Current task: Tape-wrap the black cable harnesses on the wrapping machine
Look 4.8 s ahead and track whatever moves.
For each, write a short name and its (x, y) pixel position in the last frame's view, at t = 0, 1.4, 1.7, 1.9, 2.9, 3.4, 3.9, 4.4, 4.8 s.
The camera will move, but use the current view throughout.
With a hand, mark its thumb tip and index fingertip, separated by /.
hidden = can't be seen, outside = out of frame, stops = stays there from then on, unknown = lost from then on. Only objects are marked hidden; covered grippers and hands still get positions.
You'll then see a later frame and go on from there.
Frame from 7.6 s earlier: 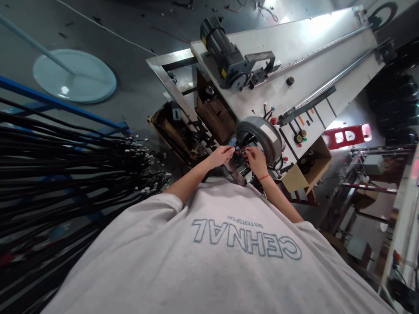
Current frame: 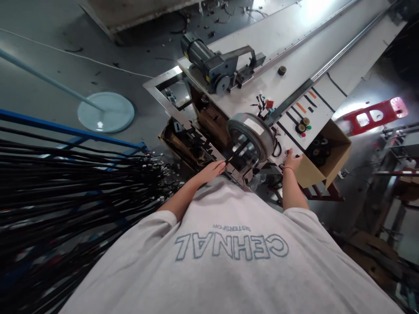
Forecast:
black cable harness: (232, 158) (232, 155) (233, 155) (233, 153) (226, 158) (229, 158) (221, 164) (224, 161) (232, 155)
left hand: (226, 162)/(227, 168) (229, 160)/(226, 168) (230, 159)/(228, 167) (230, 159)/(227, 166) (217, 169)/(215, 176) (226, 170)/(223, 174) (202, 183)/(199, 188) (218, 168)/(214, 175) (226, 157)/(226, 165)

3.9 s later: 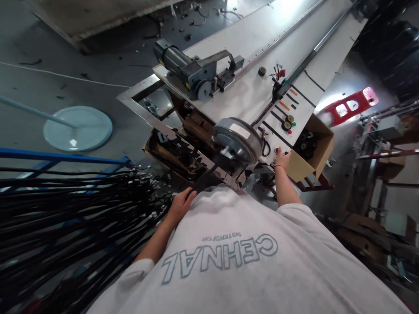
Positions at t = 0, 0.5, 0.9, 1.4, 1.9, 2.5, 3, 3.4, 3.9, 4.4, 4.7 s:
black cable harness: (213, 170) (215, 167) (223, 160) (226, 154) (234, 153) (222, 139) (221, 138) (216, 137) (233, 152) (236, 156) (232, 159)
black-handled scissors: (265, 144) (265, 144) (265, 144) (265, 144) (265, 144) (267, 159) (241, 179) (229, 169) (267, 151) (268, 155) (268, 155)
left hand: (194, 193)/(193, 198) (209, 175)/(207, 183) (216, 164)/(218, 171) (220, 155)/(224, 161) (236, 153)/(231, 159) (221, 143)/(216, 139) (221, 143)/(216, 138) (213, 137)/(203, 132) (228, 155)/(233, 152) (234, 162)/(239, 157) (235, 162)/(231, 164)
right hand: (279, 148)/(286, 152) (279, 148)/(286, 153) (279, 147)/(289, 147) (227, 97)/(231, 115) unknown

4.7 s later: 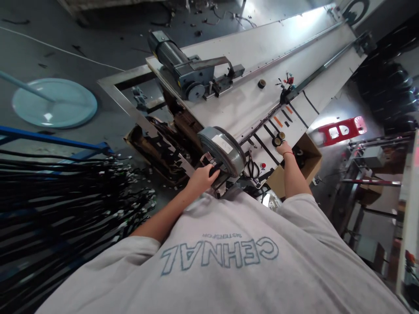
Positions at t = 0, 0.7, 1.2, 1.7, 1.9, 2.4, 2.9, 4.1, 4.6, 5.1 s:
black cable harness: (216, 167) (204, 175) (206, 155) (210, 155) (207, 160) (210, 168) (206, 168) (214, 162) (213, 162) (208, 164)
left hand: (218, 171)/(214, 173) (194, 193)/(184, 203) (201, 162)/(199, 172) (203, 161)/(201, 169) (206, 165)/(205, 172) (209, 171)/(208, 170) (191, 185)/(187, 193) (209, 172)/(206, 176) (186, 190)/(186, 190) (176, 192)/(177, 195)
right hand: (277, 149)/(281, 144) (275, 150)/(281, 144) (241, 164)/(238, 158) (212, 167)/(211, 163) (208, 164)/(206, 155) (204, 156)/(208, 165) (270, 162)/(271, 168) stops

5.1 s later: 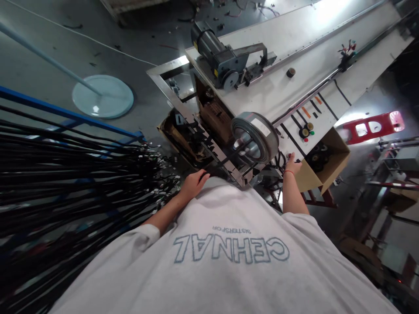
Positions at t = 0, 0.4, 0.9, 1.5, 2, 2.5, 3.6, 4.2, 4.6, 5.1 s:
left hand: (208, 175)/(207, 178) (222, 165)/(221, 169) (234, 158)/(231, 161) (206, 176)/(202, 180) (216, 167)/(214, 171) (230, 160)/(227, 164) (223, 167)/(225, 172) (234, 157)/(234, 161) (234, 167)/(234, 168) (230, 161)/(228, 169)

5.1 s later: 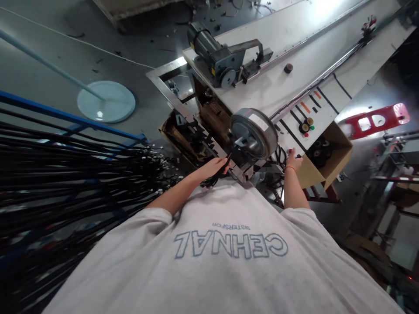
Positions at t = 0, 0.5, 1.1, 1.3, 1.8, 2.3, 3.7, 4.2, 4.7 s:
black cable harness: (236, 150) (237, 148) (237, 151) (237, 149) (238, 149) (241, 143) (232, 126) (243, 163) hidden
black-handled scissors: (281, 156) (281, 156) (281, 156) (281, 156) (281, 156) hidden (243, 161) (265, 179) (273, 175)
left hand: (230, 158)/(229, 166) (234, 160)/(232, 163) (235, 158)/(231, 167) (226, 163)/(221, 169) (234, 151)/(232, 159) (240, 143)/(238, 149) (227, 130)/(225, 135) (246, 163)/(239, 171) unknown
right hand: (294, 149)/(296, 156) (293, 149)/(296, 156) (293, 149)/(296, 156) (293, 149)/(296, 156) (297, 142)/(304, 144) unknown

